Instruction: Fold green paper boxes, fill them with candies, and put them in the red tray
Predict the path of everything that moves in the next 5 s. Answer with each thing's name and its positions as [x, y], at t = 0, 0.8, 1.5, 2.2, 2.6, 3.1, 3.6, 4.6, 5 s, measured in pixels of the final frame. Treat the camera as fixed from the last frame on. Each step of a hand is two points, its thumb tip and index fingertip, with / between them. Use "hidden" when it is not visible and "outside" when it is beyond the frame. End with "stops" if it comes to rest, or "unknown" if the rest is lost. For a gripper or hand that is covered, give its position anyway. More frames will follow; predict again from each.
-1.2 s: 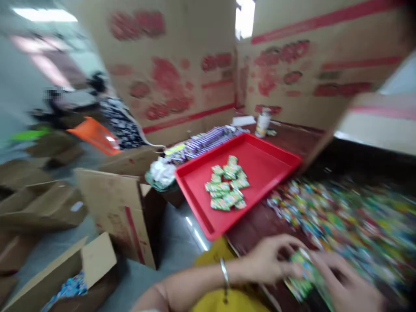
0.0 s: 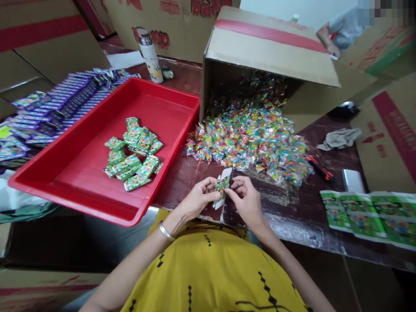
small green candy box: [222, 188] [215, 186] [216, 190] [214, 196] [213, 196] [211, 183] [219, 184] [220, 194] [215, 193]
left hand: [223, 195]/[222, 184] [218, 189]/[220, 186] [215, 193]/[216, 182] [214, 195]/[210, 180] [214, 195]/[215, 182] [211, 188]/[204, 177] [219, 195]/[219, 183] [217, 194]/[210, 178] [214, 195]/[212, 175]
right hand: [227, 189]/[231, 182] [224, 190]/[228, 180] [222, 183]/[220, 184] [218, 182]/[221, 182] [220, 186]/[220, 189] [242, 161]/[239, 162] [231, 168]/[231, 171] [220, 180]/[223, 182] [218, 178]/[221, 183]

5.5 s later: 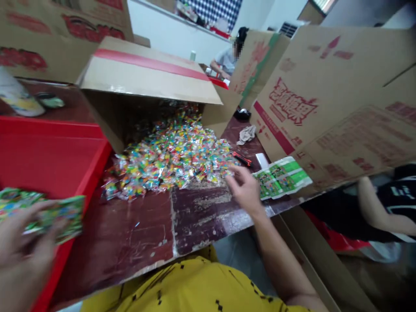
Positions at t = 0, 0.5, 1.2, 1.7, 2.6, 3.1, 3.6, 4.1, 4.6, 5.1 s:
bundle of flat green boxes: [291, 175] [258, 189] [199, 214] [201, 214] [203, 216] [203, 217] [204, 219] [207, 215] [207, 212] [201, 212]
black and orange utility knife: [242, 159] [242, 159] [242, 159] [240, 175] [235, 221] [230, 220] [232, 219] [252, 197] [238, 194] [241, 199]
white paper band: hidden hidden [201, 210] [202, 208] [211, 208] [210, 208] [212, 208] [210, 206] [211, 206] [198, 211]

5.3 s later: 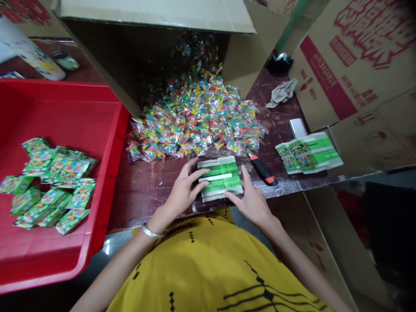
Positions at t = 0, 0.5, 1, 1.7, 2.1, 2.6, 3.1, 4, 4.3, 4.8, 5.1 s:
bundle of flat green boxes: [220, 178] [220, 178] [218, 177] [201, 180] [205, 179] [209, 178] [209, 177] [215, 181] [220, 182] stops
small stack of flat green boxes: hidden hidden hidden [231, 173] [230, 176] [229, 175] [242, 175] [250, 174] [245, 172] [250, 170] [244, 174]
white paper band: [216, 177] [215, 178] [215, 176] [192, 185] [201, 179] [210, 179] [209, 178] [211, 178] [223, 177] [216, 177] [211, 177]
left hand: [207, 182]/[209, 171] [201, 192]/[192, 178] [223, 188]/[195, 159] [203, 187]/[183, 165] [209, 188]/[189, 161] [212, 188]/[194, 160] [211, 187]/[194, 158] [218, 187]/[194, 158] [224, 174]/[208, 153] [251, 176]/[242, 158] [201, 183]/[214, 169]
right hand: [229, 192]/[244, 165] [233, 190]/[245, 164] [229, 193]/[237, 167] [243, 186]/[248, 166] [235, 190]/[242, 164] [225, 179]/[241, 158] [246, 177]/[246, 165] [254, 177]/[252, 170] [249, 177]/[247, 164] [258, 172]/[254, 164] unknown

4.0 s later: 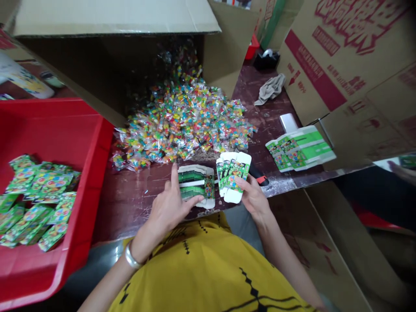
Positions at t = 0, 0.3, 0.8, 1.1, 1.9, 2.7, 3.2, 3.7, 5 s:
bundle of flat green boxes: [196, 186] [192, 189] [192, 189] [196, 188] [200, 185] [202, 185] [207, 189] [208, 198] [136, 253]
small stack of flat green boxes: [233, 176] [223, 175] [224, 173] [222, 177] [217, 184] [215, 182] hidden hidden hidden
white paper band: [192, 184] [196, 183] [192, 183] [191, 183] hidden hidden [210, 217] [134, 291] outside
left hand: [199, 192]/[173, 164] [193, 180]/[180, 158] [221, 180]/[215, 161] [179, 190]/[192, 174] [186, 182]/[215, 185] [191, 190]/[218, 192] [187, 201]/[220, 187] [188, 202]/[222, 190] outside
right hand: [235, 179]/[236, 172] [226, 180]/[227, 166] [234, 175]/[231, 166] unknown

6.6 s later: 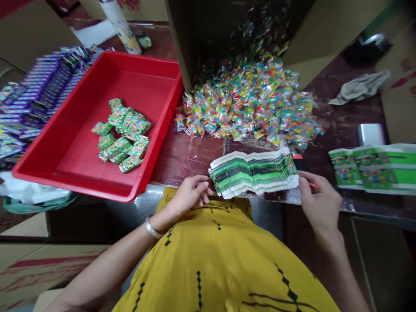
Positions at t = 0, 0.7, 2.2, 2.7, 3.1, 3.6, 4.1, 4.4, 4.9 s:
bundle of flat green boxes: [254, 173] [251, 172] [255, 163] stops
black and orange utility knife: [304, 170] [304, 170] [304, 170] [304, 170] [304, 170] [303, 169] [329, 169] [307, 173] [332, 181]
bundle of flat green boxes: [389, 168] [389, 168] [386, 166] [280, 162] [189, 169] [192, 169] [195, 165] [193, 166] [191, 167]
right hand: [303, 179]/[299, 172] [291, 178]/[290, 171] [380, 172]/outside [286, 201]/[359, 140] [181, 202]/[195, 158] [305, 176]/[314, 172] [315, 177]/[333, 176] [298, 182]/[306, 175] [324, 186]/[330, 188]

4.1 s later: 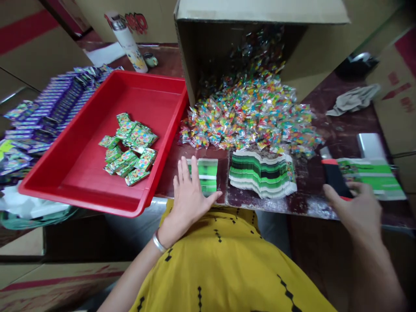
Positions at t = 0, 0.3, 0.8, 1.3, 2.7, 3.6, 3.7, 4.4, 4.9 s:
black and orange utility knife: [335, 178] [315, 183] [340, 191] [245, 202] [236, 204] [232, 197] [236, 200] [280, 173] [310, 190]
left hand: [224, 193]/[194, 158] [213, 203]/[183, 165] [176, 180]/[186, 160] [220, 196]/[188, 162] [216, 193]/[189, 163] [212, 192]/[191, 165] [212, 193]/[192, 165] [214, 193]/[195, 165] [204, 179]/[186, 157]
right hand: [322, 187]/[340, 185] [308, 193]/[314, 185] [333, 196]/[339, 198] [247, 209]/[245, 204] [237, 212]/[235, 210] [233, 206]/[233, 202] [234, 205]/[233, 201] [290, 174]/[290, 173] [311, 191]/[319, 187]

